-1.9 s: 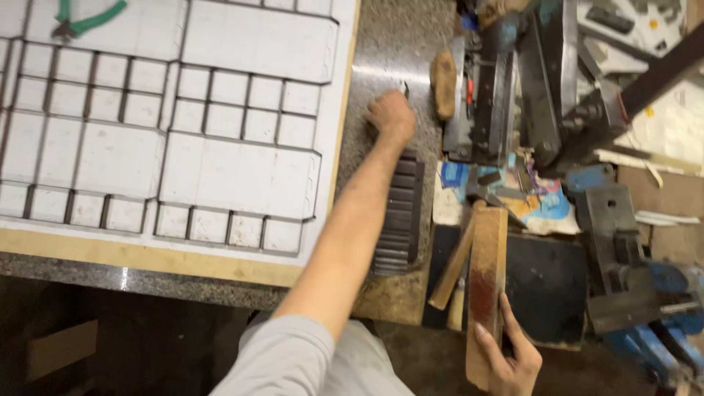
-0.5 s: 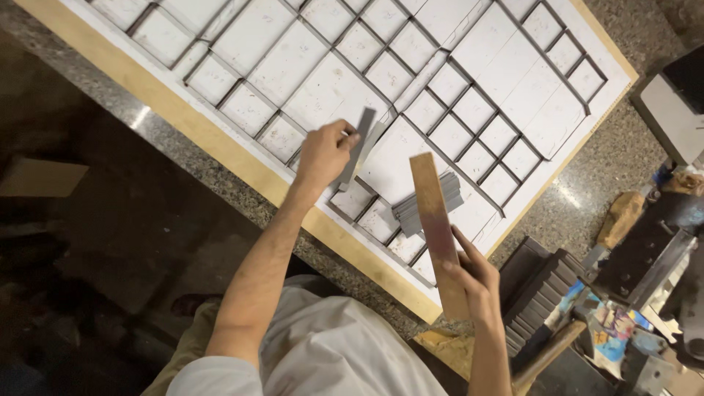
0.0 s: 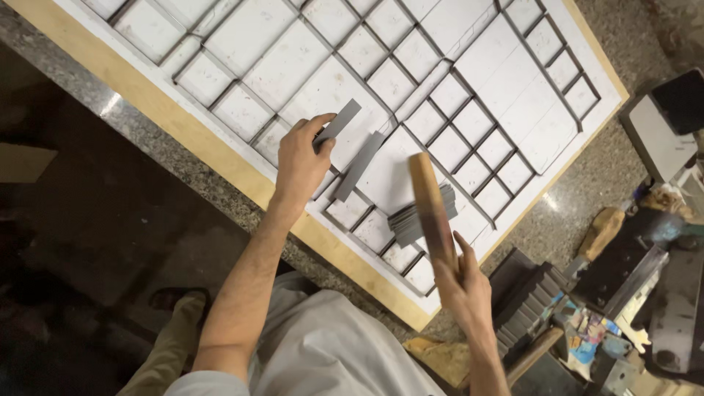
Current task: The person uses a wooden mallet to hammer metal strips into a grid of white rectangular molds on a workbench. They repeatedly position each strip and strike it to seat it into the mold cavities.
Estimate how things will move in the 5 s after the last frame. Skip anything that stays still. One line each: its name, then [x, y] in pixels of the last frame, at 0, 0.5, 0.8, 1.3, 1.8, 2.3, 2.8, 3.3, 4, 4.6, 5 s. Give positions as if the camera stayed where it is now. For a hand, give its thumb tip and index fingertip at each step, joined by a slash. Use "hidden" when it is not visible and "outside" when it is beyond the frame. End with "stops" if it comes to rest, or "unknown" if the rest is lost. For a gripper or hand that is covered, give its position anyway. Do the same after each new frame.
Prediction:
wooden mallet block: [436, 225] [455, 221] [448, 203] [414, 113] [410, 95] [380, 121] [409, 101] [412, 112] [385, 132] [376, 156] [359, 162]
gray metal strip: [337, 124] [342, 107] [345, 104] [344, 104] [338, 102] [325, 121] [345, 126] stops
gray metal strip: [360, 166] [360, 166] [360, 166] [360, 166] [360, 166] [360, 166] [360, 166] [367, 192] [305, 250] [300, 242] [300, 242]
left hand: [330, 136]/[331, 112] [329, 114]/[327, 102] [332, 116]/[333, 110] [331, 114]/[332, 116] [322, 121]/[330, 110] [318, 117]/[322, 113] [340, 139]/[326, 126] [339, 191]/[341, 171] [292, 235]/[286, 230] [287, 230]/[279, 226] [285, 232]/[275, 228]
right hand: [440, 263]/[457, 235] [471, 246]/[482, 217] [464, 236]/[470, 199] [439, 170]/[452, 137] [417, 144]/[422, 113] [408, 148]/[407, 117] [425, 158]/[435, 131] [414, 148]/[415, 120] [398, 169]/[394, 146] [409, 198]/[399, 182] [403, 202]/[395, 184]

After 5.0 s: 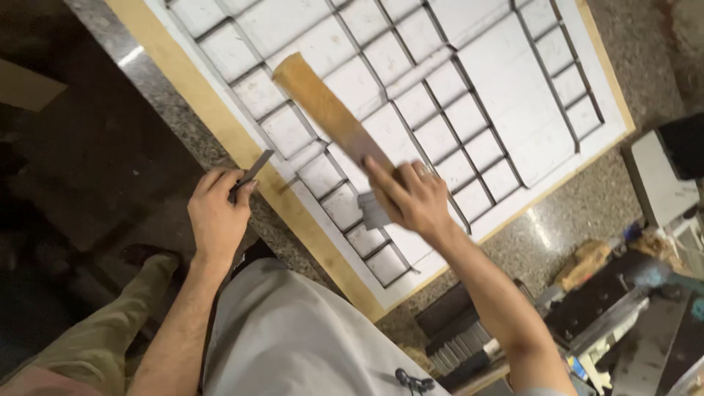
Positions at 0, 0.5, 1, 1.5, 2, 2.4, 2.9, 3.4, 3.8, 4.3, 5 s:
wooden mallet block: [339, 130] [375, 127] [437, 223] [438, 242] [456, 241] [503, 213] [516, 216] [491, 200] [466, 162] [412, 135] [436, 119]
gray metal strip: [251, 174] [259, 187] [312, 144] [359, 136] [374, 110] [376, 102] [374, 107] [375, 114] [375, 114] [362, 125] [365, 118]
left hand: [252, 188]/[242, 181] [265, 180]/[258, 164] [314, 161]/[310, 137] [348, 142]/[343, 123] [351, 116]/[357, 104] [346, 111]/[351, 99] [350, 114]/[352, 101] [356, 120]/[364, 110] [352, 120]/[362, 113] [346, 129]/[357, 117] [341, 126]/[350, 106]
right hand: [376, 183]/[370, 158] [391, 179]/[391, 151] [439, 262]/[453, 233] [441, 277]/[453, 247] [474, 266]/[465, 247] [497, 265]/[492, 278] [521, 268]/[503, 261] [506, 255]/[501, 216] [472, 227]/[490, 192] [426, 176]/[428, 146] [421, 177]/[424, 151]

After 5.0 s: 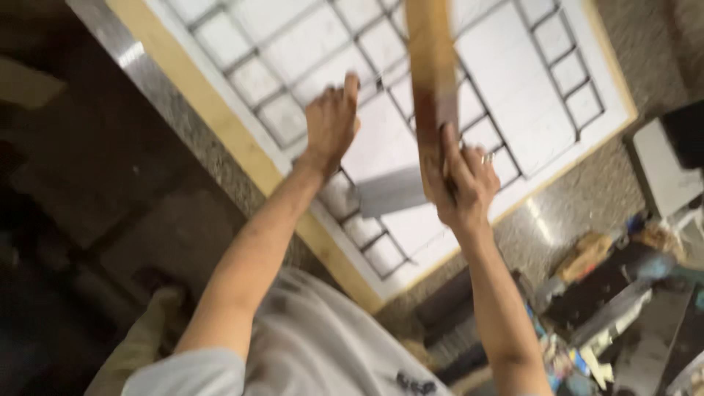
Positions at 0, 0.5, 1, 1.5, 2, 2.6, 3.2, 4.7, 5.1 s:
wooden mallet block: [436, 93] [455, 98] [382, 112] [368, 143] [355, 139] [374, 136] [388, 146] [367, 194] [486, 300]
stack of gray metal strips: [394, 191] [394, 191] [394, 191] [394, 191] [394, 191] [394, 191] [394, 191] [394, 191] [417, 200]
gray metal strip: [361, 93] [338, 106] [338, 106] hidden hidden hidden hidden hidden hidden
left hand: [339, 103]/[348, 81] [308, 90]/[287, 69] [214, 89]/[196, 70] [218, 87]/[207, 65] [220, 88]/[209, 75] [235, 94]/[217, 76] [231, 91]/[220, 77] [251, 128]/[243, 111] [420, 227]/[417, 187]
right hand: [420, 155]/[422, 128] [431, 158]/[437, 138] [404, 150]/[402, 124] [388, 189]/[392, 151] [381, 200]/[376, 176] [395, 199]/[392, 174] [402, 202]/[408, 177] [372, 232]/[372, 217] [464, 335]/[496, 317]

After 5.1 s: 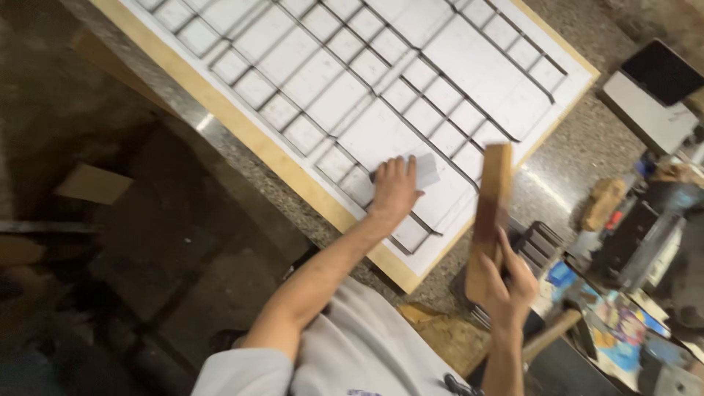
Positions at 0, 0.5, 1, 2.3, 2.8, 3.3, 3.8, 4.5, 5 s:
wooden mallet block: [489, 223] [498, 263] [484, 248] [443, 204] [366, 138] [437, 176] [439, 152] [388, 108] [371, 142]
stack of gray metal strips: [411, 173] [408, 162] [329, 90] [295, 86] stops
gray metal strip: hidden hidden hidden [342, 120] [280, 105] [342, 114] [351, 121] [354, 120] [359, 116]
left hand: [420, 192]/[407, 159] [392, 167]/[387, 160] [323, 97]/[313, 82] [338, 125]/[332, 115] [275, 126]/[266, 119] [333, 118]/[331, 111] [346, 120]/[348, 118] [347, 130]/[354, 122] [262, 139]/[255, 132]
right hand: [482, 261]/[502, 234] [489, 296]/[515, 274] [475, 283]/[500, 260] [456, 221]/[451, 208] [391, 162]/[387, 146] [462, 193]/[454, 190] [451, 193]/[463, 163] [415, 155]/[415, 122] [405, 182]/[399, 154]

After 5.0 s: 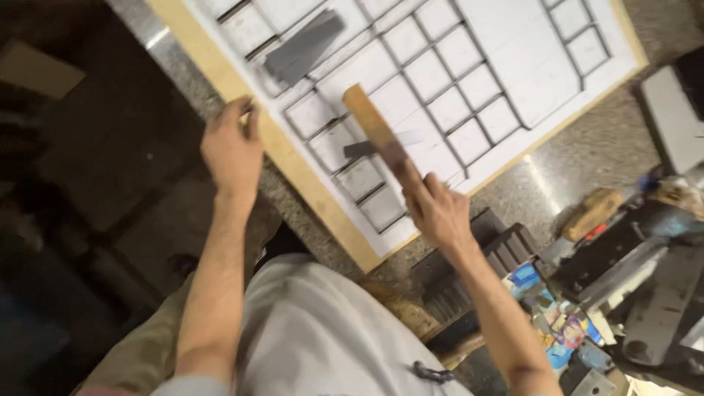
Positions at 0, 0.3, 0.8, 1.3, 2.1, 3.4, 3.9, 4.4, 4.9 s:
wooden mallet block: [383, 143] [433, 153] [530, 221] [503, 211] [494, 193] [440, 148] [434, 159] [423, 165] [432, 162]
gray metal strip: [374, 146] [374, 146] [405, 130] [396, 121] [406, 123] [396, 130] hidden hidden hidden
gray metal strip: hidden hidden hidden [436, 126] [423, 122] [404, 131] [365, 117] [357, 125] [345, 150]
left hand: [260, 117]/[253, 107] [317, 151]/[315, 136] [386, 139]/[380, 133] [373, 129]/[372, 111] [388, 134]/[394, 124] [346, 140]/[336, 124] [312, 130]/[306, 126] [304, 148]/[295, 141] [305, 166]/[296, 148]
right hand: [410, 195]/[411, 165] [442, 212]/[457, 187] [511, 264]/[544, 243] [498, 254]/[519, 227] [497, 245]/[518, 217] [449, 203]/[454, 174] [446, 216]/[450, 190] [441, 217]/[439, 195] [442, 215]/[443, 190]

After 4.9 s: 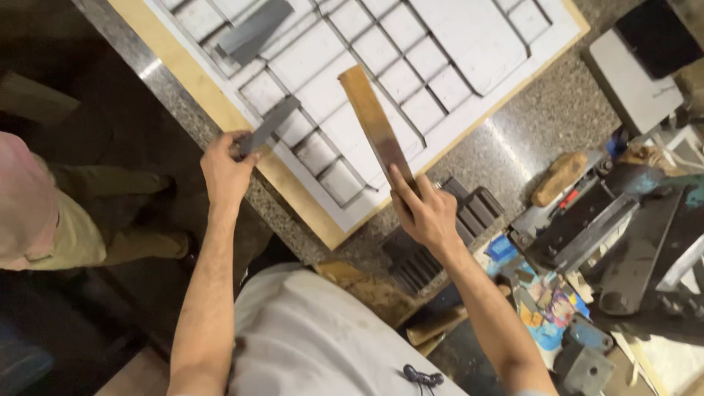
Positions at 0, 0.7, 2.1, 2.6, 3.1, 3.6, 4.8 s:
wooden mallet block: [378, 137] [470, 141] [414, 112] [385, 154] [395, 148] [407, 164] [396, 171]
gray metal strip: [267, 125] [384, 127] [380, 128] [361, 147] stops
wooden board with white mold grid: [306, 17] [306, 17] [306, 17] [306, 17] [306, 17] [312, 25] outside
left hand: [257, 154]/[245, 136] [354, 140]/[355, 132] [357, 147]/[358, 144] [348, 151]/[344, 141] [299, 177]/[297, 174] [353, 214]/[348, 186] [265, 135]/[260, 117]
right hand: [395, 191]/[391, 165] [469, 190]/[487, 162] [422, 183]/[429, 156] [408, 198]/[405, 171] [409, 213]/[408, 186] [420, 220]/[421, 190] [396, 218]/[415, 182]

